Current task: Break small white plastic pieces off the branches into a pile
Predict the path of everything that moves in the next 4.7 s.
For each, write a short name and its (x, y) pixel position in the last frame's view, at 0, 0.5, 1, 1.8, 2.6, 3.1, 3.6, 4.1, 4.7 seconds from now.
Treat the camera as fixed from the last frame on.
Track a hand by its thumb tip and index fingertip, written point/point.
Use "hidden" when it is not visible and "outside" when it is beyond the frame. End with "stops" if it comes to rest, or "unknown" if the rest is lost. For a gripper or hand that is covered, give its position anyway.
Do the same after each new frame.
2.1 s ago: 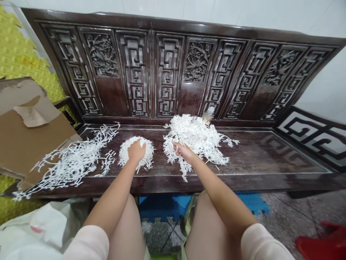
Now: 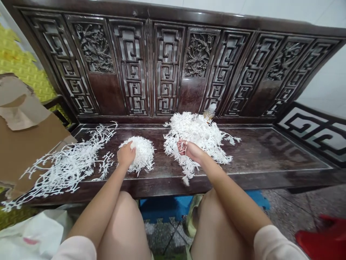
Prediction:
white plastic branch with leafy sprigs: (185, 157) (180, 161) (180, 162) (179, 160) (181, 158) (182, 159) (180, 159) stops
left hand: (134, 148)/(133, 143) (177, 151)/(175, 146) (175, 152)/(173, 149) (169, 150)/(168, 156) (175, 152)/(172, 142) (173, 152)/(171, 146) (170, 149)/(171, 155) (171, 151)/(171, 154) (165, 148)/(163, 152)
right hand: (179, 140)/(180, 145) (174, 148)/(174, 150) (173, 151)/(172, 153) (172, 149)/(174, 153) (176, 150)/(177, 153) (176, 151)/(175, 153) (174, 151)/(173, 155) (174, 151)/(174, 155) (169, 149)/(174, 152)

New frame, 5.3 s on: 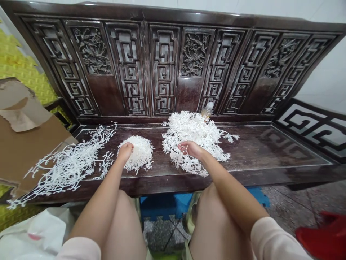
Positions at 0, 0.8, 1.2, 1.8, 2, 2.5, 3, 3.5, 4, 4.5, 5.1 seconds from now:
white plastic branch with leafy sprigs: (185, 156) (177, 163) (176, 159) (177, 158) (176, 156) (177, 150) (184, 151) (180, 156) (174, 153) (172, 157) (171, 158)
left hand: (132, 145)/(134, 146) (170, 149)/(169, 153) (166, 145)/(165, 152) (168, 145)/(164, 154) (168, 142)/(164, 153) (172, 144)/(167, 155) (143, 145)/(141, 150) (137, 149)/(137, 148) (168, 146)/(169, 148) (159, 143)/(159, 146) (164, 146)/(163, 149)
right hand: (181, 143)/(182, 148) (168, 153)/(170, 156) (168, 149)/(169, 152) (171, 150)/(172, 151) (172, 145)/(176, 146) (173, 140)/(174, 142) (185, 135)/(186, 135) (187, 133)/(186, 138) (174, 143)/(170, 140) (173, 143)/(171, 144) (166, 148)/(167, 150)

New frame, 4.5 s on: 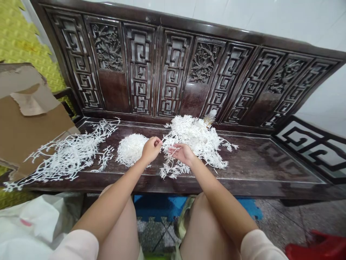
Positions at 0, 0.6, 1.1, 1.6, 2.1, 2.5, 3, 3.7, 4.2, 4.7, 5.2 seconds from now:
white plastic branch with leafy sprigs: (173, 158) (172, 158) (171, 160) (174, 160) (191, 158) (184, 155) (174, 157) (174, 153) (175, 153) (179, 149) (179, 150)
left hand: (162, 142)/(161, 145) (166, 146)/(165, 149) (166, 151)/(163, 155) (166, 151)/(165, 156) (136, 140)/(138, 142) (137, 141)/(135, 135) (167, 147)/(165, 148) (164, 142)/(164, 148) (164, 145)/(163, 151) (172, 148)/(168, 154) (174, 150)/(170, 156)
right hand: (176, 144)/(173, 145) (168, 148)/(168, 150) (169, 152)/(165, 152) (170, 152)/(169, 154) (189, 143)/(188, 146) (182, 145)/(180, 147) (172, 143)/(172, 143) (175, 141)/(174, 142) (171, 145)/(172, 147) (180, 141)/(174, 139) (181, 140)/(177, 139)

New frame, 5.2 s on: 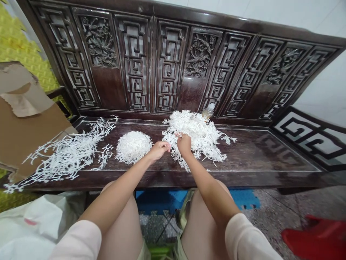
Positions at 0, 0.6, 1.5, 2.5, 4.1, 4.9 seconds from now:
white plastic branch with leafy sprigs: (177, 145) (188, 150) (176, 153) (192, 151) (182, 153) (179, 151)
left hand: (172, 145)/(169, 151) (149, 138)/(150, 143) (167, 144)/(164, 151) (144, 134)/(147, 144) unknown
right hand: (179, 136)/(176, 134) (191, 138)/(189, 141) (174, 136)/(173, 141) (194, 136)/(191, 141) (178, 137)/(178, 141) (180, 135)/(178, 138)

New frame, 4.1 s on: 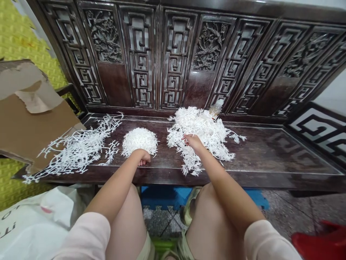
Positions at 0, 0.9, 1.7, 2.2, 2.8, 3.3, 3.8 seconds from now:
white plastic branch with leafy sprigs: (187, 151) (185, 149) (175, 151) (181, 143) (197, 144) (181, 147) (179, 148)
right hand: (184, 135)/(183, 138) (186, 132)/(184, 136) (174, 139)/(175, 143) (187, 131)/(186, 135) (207, 130)/(204, 132) (185, 135)/(185, 133) (183, 135)/(183, 135)

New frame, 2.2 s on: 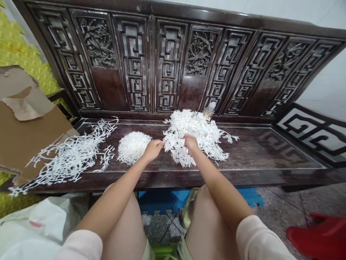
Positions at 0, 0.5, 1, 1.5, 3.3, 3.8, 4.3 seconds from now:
white plastic branch with leafy sprigs: (177, 145) (192, 146) (177, 149) (175, 150) hidden (183, 147) (181, 146)
left hand: (166, 142)/(160, 149) (147, 134)/(147, 143) (144, 144)/(141, 144) (141, 142)/(141, 139) (151, 133)/(153, 138) (143, 144)/(141, 141) (176, 149)/(169, 153)
right hand: (182, 133)/(182, 138) (201, 132)/(199, 134) (180, 137)/(181, 136) (179, 138)/(179, 137) unknown

